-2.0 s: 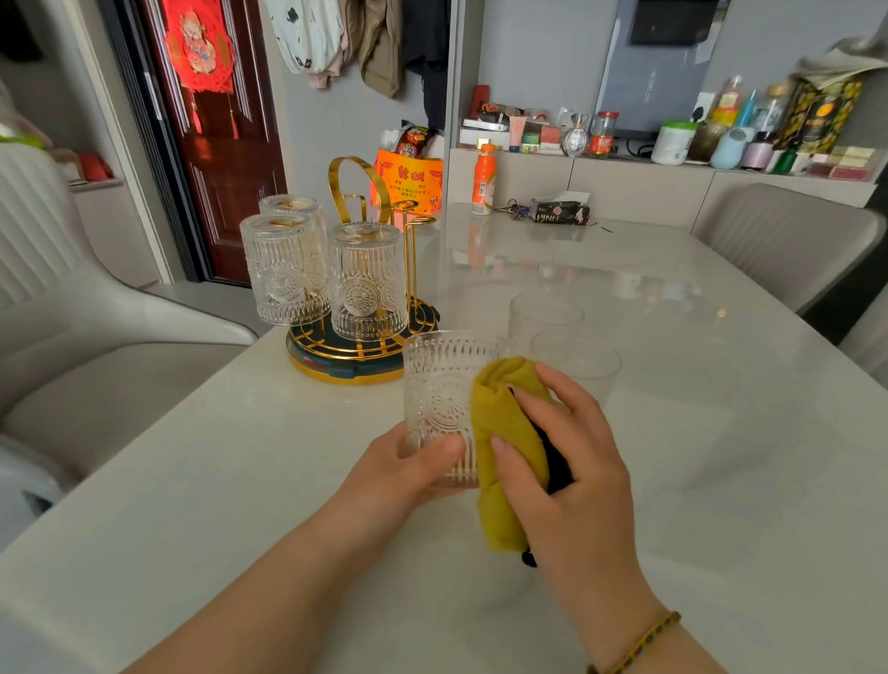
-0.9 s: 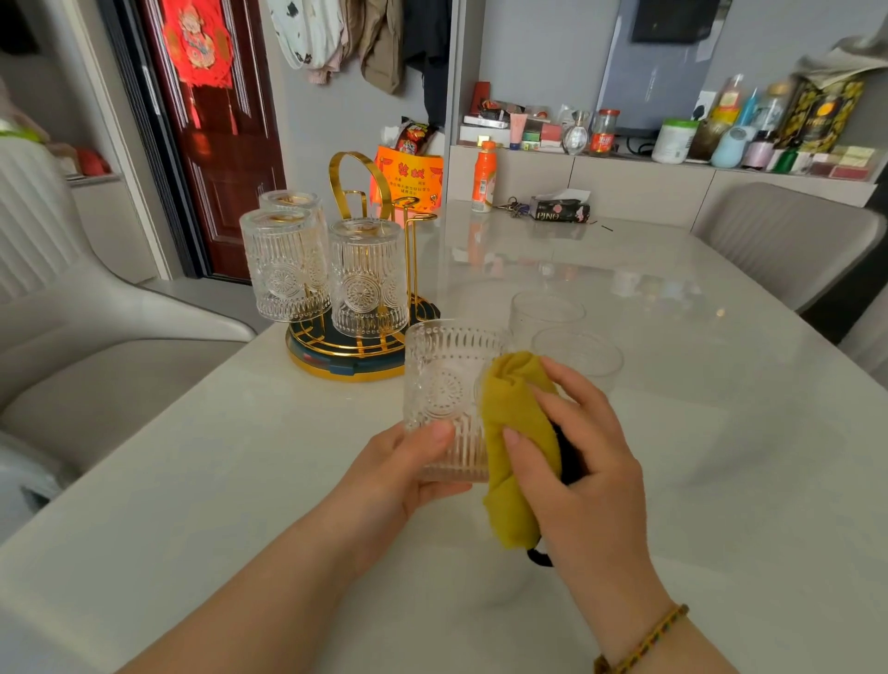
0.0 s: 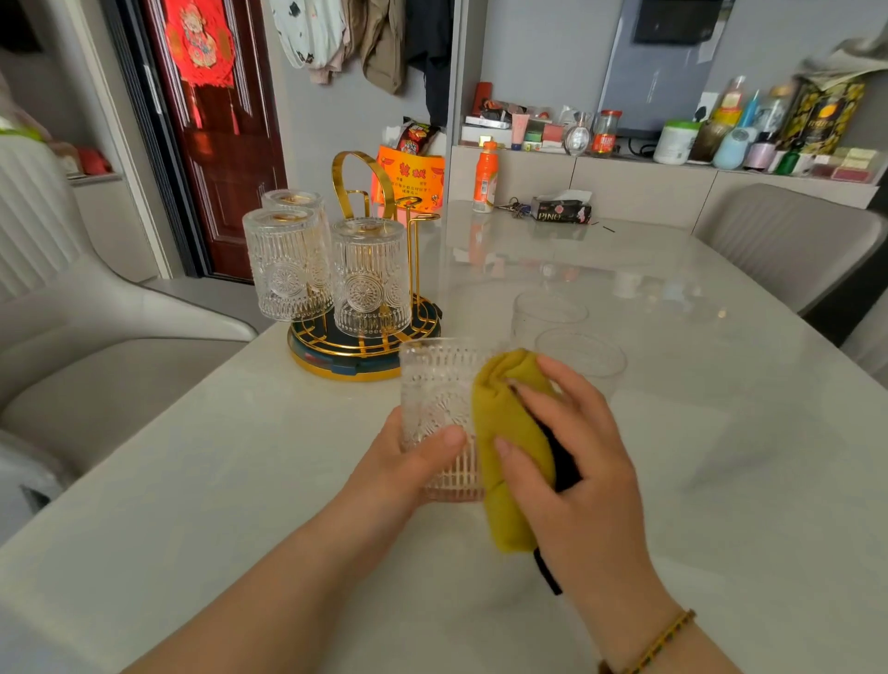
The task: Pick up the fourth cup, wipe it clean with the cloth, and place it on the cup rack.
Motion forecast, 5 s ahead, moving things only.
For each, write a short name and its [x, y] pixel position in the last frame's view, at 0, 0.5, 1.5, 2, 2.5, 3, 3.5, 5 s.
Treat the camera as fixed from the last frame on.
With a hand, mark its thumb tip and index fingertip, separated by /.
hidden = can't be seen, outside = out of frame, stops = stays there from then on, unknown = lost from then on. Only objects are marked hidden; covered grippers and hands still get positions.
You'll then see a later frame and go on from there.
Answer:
embossed clear glass cup: [447, 414] [444, 404] [453, 400] [445, 394] [440, 391] [467, 397] [465, 400] [453, 383]
yellow cloth with black trim: [513, 445] [510, 449] [512, 439] [500, 454] [497, 454] [535, 441] [527, 440] [521, 453]
left hand: [480, 452]/[470, 397] [458, 420]/[482, 402] [466, 439]/[473, 399] [459, 434]/[476, 405] [456, 421]/[471, 402] [426, 401]/[479, 399] [487, 461]/[470, 407] [423, 407]/[469, 389]
right hand: [497, 442]/[491, 373] [491, 446]/[489, 379] [499, 443]/[495, 368] [491, 454]/[490, 380] [488, 451]/[483, 386] [518, 420]/[528, 363] [514, 433]/[524, 374] [503, 417]/[505, 397]

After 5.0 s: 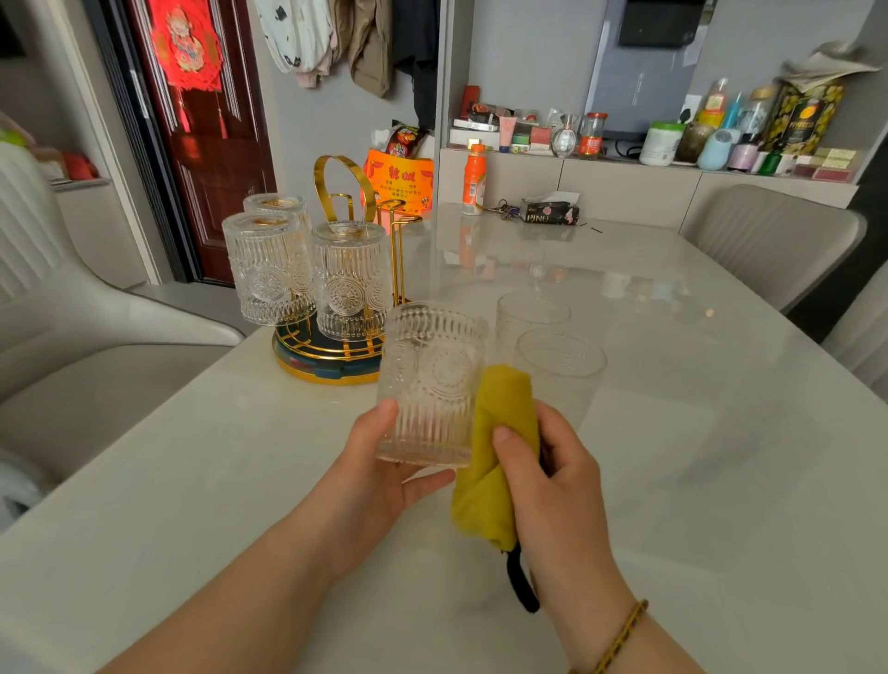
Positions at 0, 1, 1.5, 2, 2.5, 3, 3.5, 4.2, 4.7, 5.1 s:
embossed clear glass cup: [431, 385] [407, 380] [440, 386] [405, 381] [407, 377] [407, 381] [453, 431] [472, 480] [465, 473] [473, 485]
yellow cloth with black trim: [498, 453] [473, 466] [506, 446] [457, 466] [456, 470] [461, 473] [571, 408] [572, 479] [520, 466] [485, 481]
left hand: [399, 409]/[449, 390] [387, 400]/[445, 377] [417, 382]/[463, 385] [419, 389]/[438, 401] [392, 380]/[439, 385] [389, 396]/[449, 379] [435, 478]/[466, 407] [452, 557]/[487, 436] [438, 535]/[480, 432] [441, 492]/[491, 468]
right hand: [481, 417]/[482, 398] [445, 455]/[444, 401] [488, 426]/[497, 368] [437, 469]/[426, 404] [433, 473]/[419, 418] [440, 469]/[428, 407] [554, 390]/[623, 359] [507, 454]/[489, 419] [530, 441]/[503, 407] [479, 421]/[477, 438]

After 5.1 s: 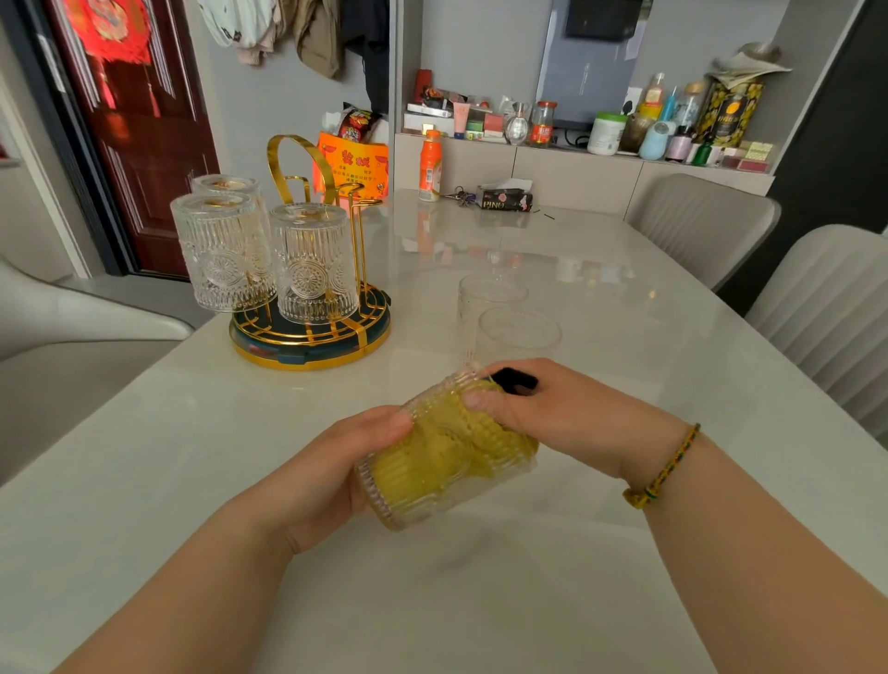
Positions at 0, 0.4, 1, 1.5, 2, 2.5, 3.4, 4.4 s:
embossed clear glass cup: [444, 449] [457, 457] [433, 442] [448, 427] [460, 429] [448, 437] [448, 428] [459, 431]
left hand: [416, 452]/[459, 436] [397, 429]/[448, 401] [401, 389]/[436, 413] [423, 454]/[422, 369] [426, 488]/[416, 348] [407, 422]/[428, 363] [423, 442]/[433, 380] [416, 463]/[434, 357]
right hand: [447, 390]/[446, 406] [471, 410]/[451, 423] [443, 454]/[441, 414] [456, 438]/[467, 402] [477, 412]/[467, 397] [454, 424]/[457, 404] [458, 433]/[467, 412] [485, 429]/[470, 407]

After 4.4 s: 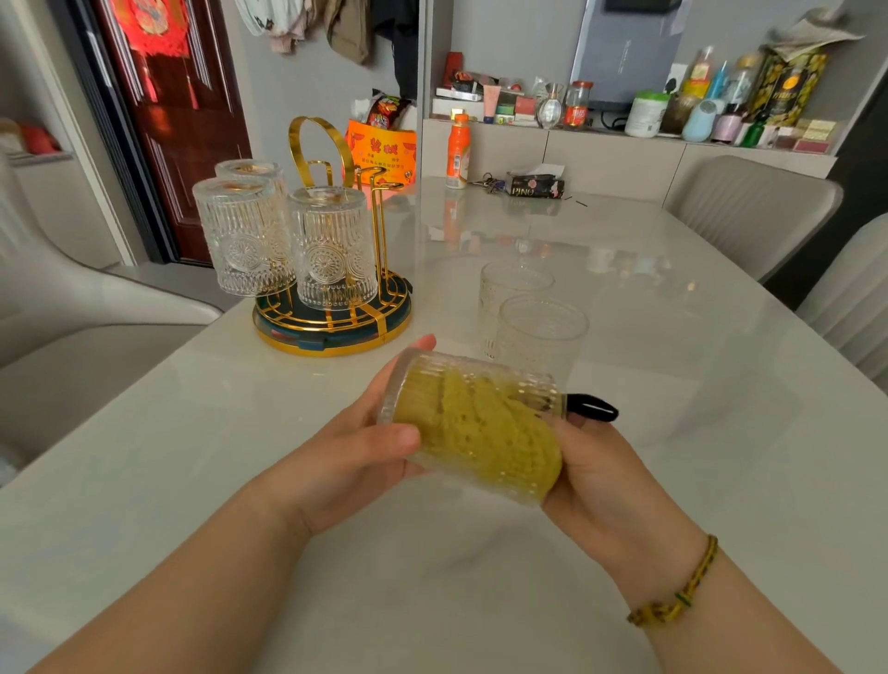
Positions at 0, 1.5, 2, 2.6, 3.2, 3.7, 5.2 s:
embossed clear glass cup: [472, 424] [405, 381] [420, 393] [450, 420] [464, 418] [463, 417] [425, 364]
yellow cloth with black trim: [479, 428] [517, 378] [528, 381] [540, 398] [534, 429] [547, 425] [484, 443]
left hand: [422, 456]/[450, 345] [363, 371]/[419, 340] [380, 382]/[451, 354] [446, 382]/[453, 375] [438, 404]/[435, 343] [415, 361]/[454, 368] [409, 377]/[414, 325]
right hand: [500, 422]/[484, 399] [599, 364]/[518, 325] [495, 430]/[519, 321] [485, 408]/[503, 366] [486, 415]/[491, 388] [492, 404]/[504, 382] [511, 400]/[472, 375]

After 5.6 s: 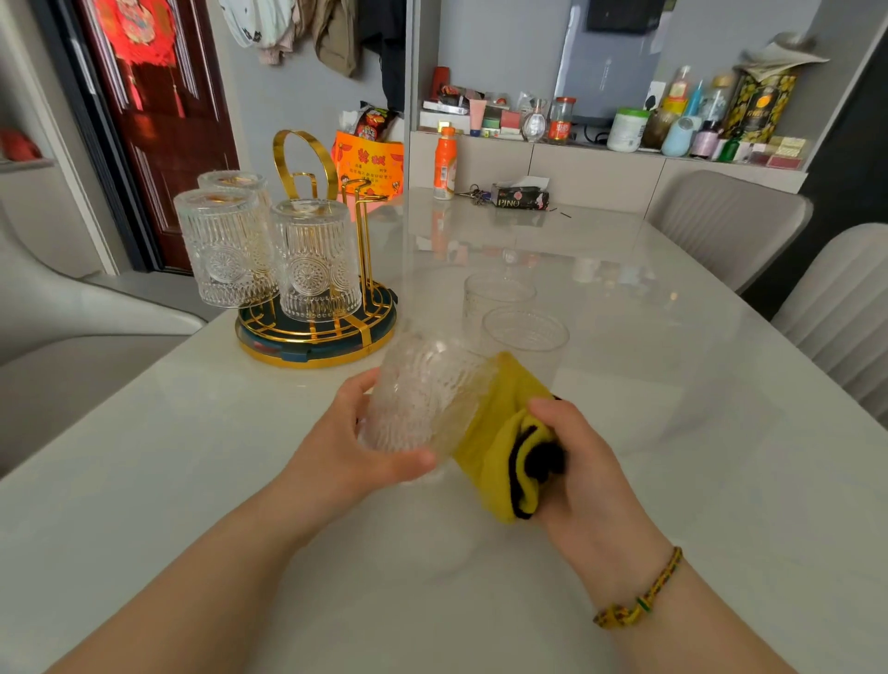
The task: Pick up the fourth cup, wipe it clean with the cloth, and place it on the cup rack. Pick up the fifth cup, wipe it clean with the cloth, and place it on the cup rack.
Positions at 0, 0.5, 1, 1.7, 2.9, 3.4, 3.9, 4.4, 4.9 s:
embossed clear glass cup: [425, 397] [397, 374] [405, 378] [381, 365] [348, 87] [361, 173] [370, 228] [380, 242] [378, 239]
yellow cloth with black trim: [506, 438] [460, 478] [479, 464] [444, 480] [431, 431] [430, 432] [427, 430] [427, 432] [587, 431]
left hand: [447, 468]/[411, 374] [468, 466]/[427, 376] [465, 455]/[431, 383] [462, 440]/[408, 365] [354, 102]/[319, 13] unknown
right hand: [505, 406]/[489, 401] [463, 433]/[444, 419] [492, 424]/[476, 407] [450, 441]/[442, 428] [439, 407]/[446, 385] [435, 406]/[441, 385] [434, 407]/[443, 384] [434, 405]/[440, 383] [582, 407]/[596, 383]

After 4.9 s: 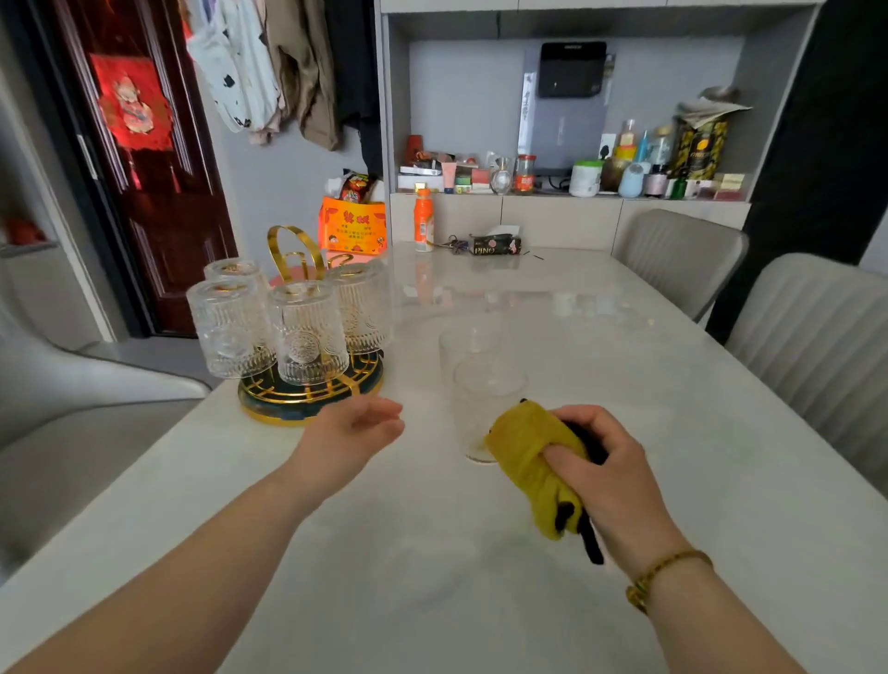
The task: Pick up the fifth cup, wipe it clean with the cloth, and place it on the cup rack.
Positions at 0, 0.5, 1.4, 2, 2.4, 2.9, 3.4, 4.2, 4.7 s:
embossed clear glass cup: [487, 403] [488, 409] [449, 414] [427, 430] [408, 420] [412, 419] [426, 423] [429, 422] [437, 428]
yellow cloth with black trim: [537, 463] [557, 499] [534, 435] [465, 433] [458, 462] [460, 468] [476, 460] [490, 435] [496, 430]
left hand: [402, 420]/[406, 408] [506, 450]/[449, 387] [471, 430]/[450, 405] [441, 456]/[442, 422] [422, 435]/[438, 424] [427, 432]/[434, 419] [411, 431]/[439, 417] [435, 453]/[458, 420] [440, 454]/[465, 430]
right hand: [533, 442]/[538, 423] [552, 478]/[557, 425] [527, 412]/[535, 410] [449, 462]/[460, 437] [433, 477]/[444, 450] [436, 466]/[454, 446] [470, 434]/[470, 434] [477, 422]/[486, 403] [478, 419]/[490, 403]

